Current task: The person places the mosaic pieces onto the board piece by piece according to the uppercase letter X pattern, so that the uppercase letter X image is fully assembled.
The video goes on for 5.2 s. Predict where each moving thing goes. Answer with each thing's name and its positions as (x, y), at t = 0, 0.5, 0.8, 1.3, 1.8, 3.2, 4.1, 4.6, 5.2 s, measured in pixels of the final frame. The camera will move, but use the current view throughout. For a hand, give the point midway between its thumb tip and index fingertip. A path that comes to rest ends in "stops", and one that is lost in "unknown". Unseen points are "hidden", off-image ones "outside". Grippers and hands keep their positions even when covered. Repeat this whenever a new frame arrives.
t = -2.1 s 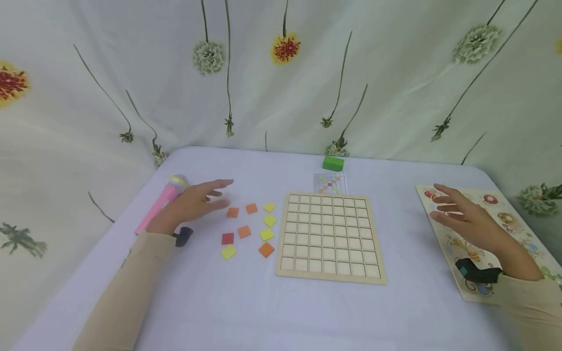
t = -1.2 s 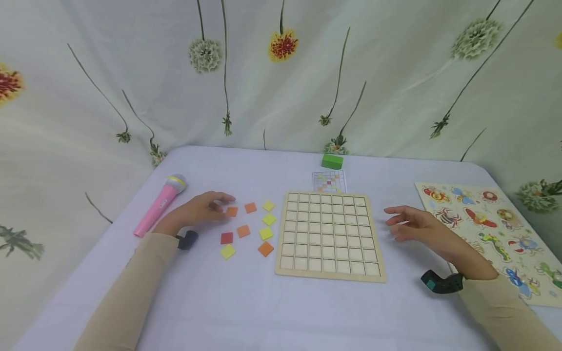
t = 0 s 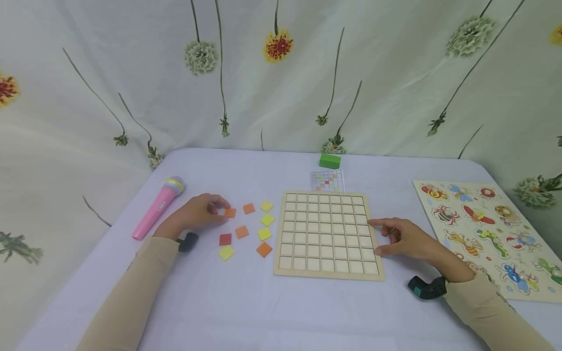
orange square tile: (230, 213) (230, 212) (229, 209) (236, 204) (256, 198) (296, 199) (302, 205) stops
left hand: (217, 214) (216, 215) (216, 213) (224, 207) (242, 202) (283, 201) (287, 206) (284, 205) (251, 211)

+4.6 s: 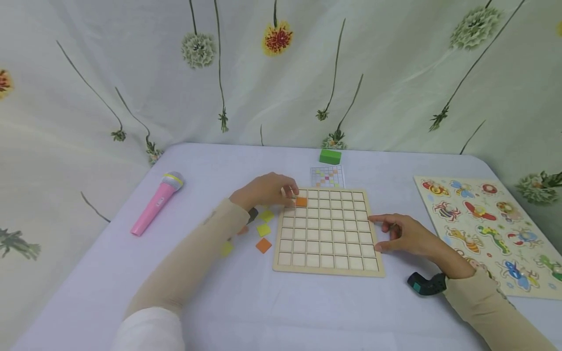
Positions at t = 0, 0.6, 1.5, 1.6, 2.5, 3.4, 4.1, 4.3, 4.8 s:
yellow square tile: (227, 249) (227, 249) (227, 249) (226, 248) (237, 239) (276, 212) (312, 200) (323, 198) (338, 197)
left hand: (283, 201) (250, 207) (214, 248) (214, 248) (224, 238) (262, 216) (299, 203) (310, 201) (325, 200)

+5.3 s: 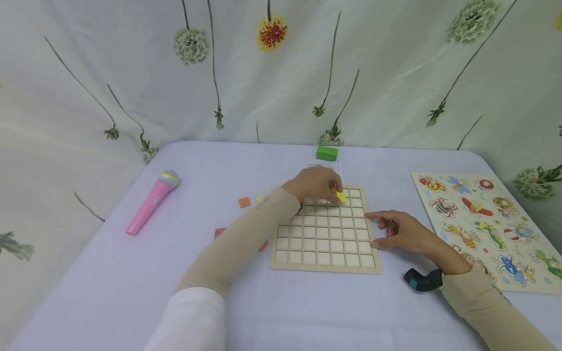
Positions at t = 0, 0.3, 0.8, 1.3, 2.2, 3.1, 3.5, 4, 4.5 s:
left hand: (328, 198) (330, 199) (331, 201) (331, 200) (305, 191) (248, 183) (230, 194) (230, 202) (231, 203)

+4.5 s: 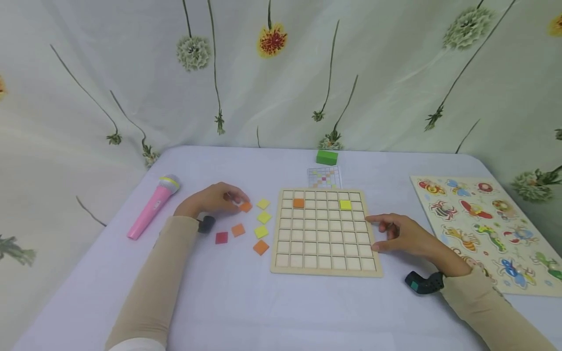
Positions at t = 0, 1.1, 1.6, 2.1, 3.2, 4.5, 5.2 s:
orange square tile: (246, 207) (254, 196) (270, 199) (290, 202) (309, 212) stops
left hand: (232, 206) (241, 198) (256, 200) (277, 204) (295, 212) (272, 197) (250, 200)

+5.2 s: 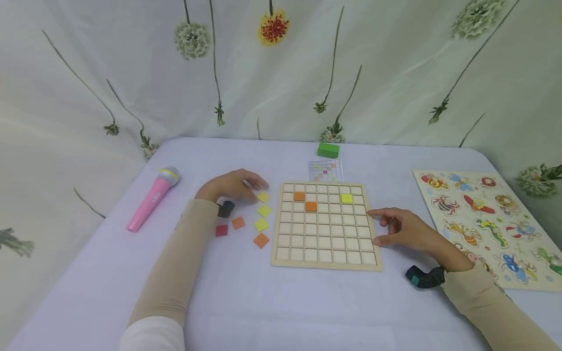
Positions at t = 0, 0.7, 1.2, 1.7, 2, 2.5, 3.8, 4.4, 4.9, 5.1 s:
yellow square tile: (263, 197) (262, 196) (264, 193) (269, 181) (275, 178) (292, 182) (330, 201) (334, 206) stops
left hand: (250, 193) (247, 196) (249, 196) (256, 182) (262, 181) (278, 185) (317, 203) (318, 206) stops

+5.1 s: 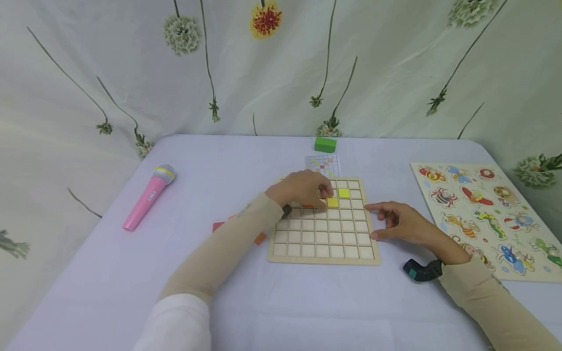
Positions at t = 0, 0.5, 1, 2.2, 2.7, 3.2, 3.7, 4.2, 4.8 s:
red square tile: (217, 226) (217, 226) (217, 226) (217, 226) (219, 229) (221, 221) (226, 204) (251, 198) (288, 202)
left hand: (316, 203) (306, 200) (267, 197) (208, 226) (210, 227) (207, 223) (213, 207) (237, 202) (274, 204)

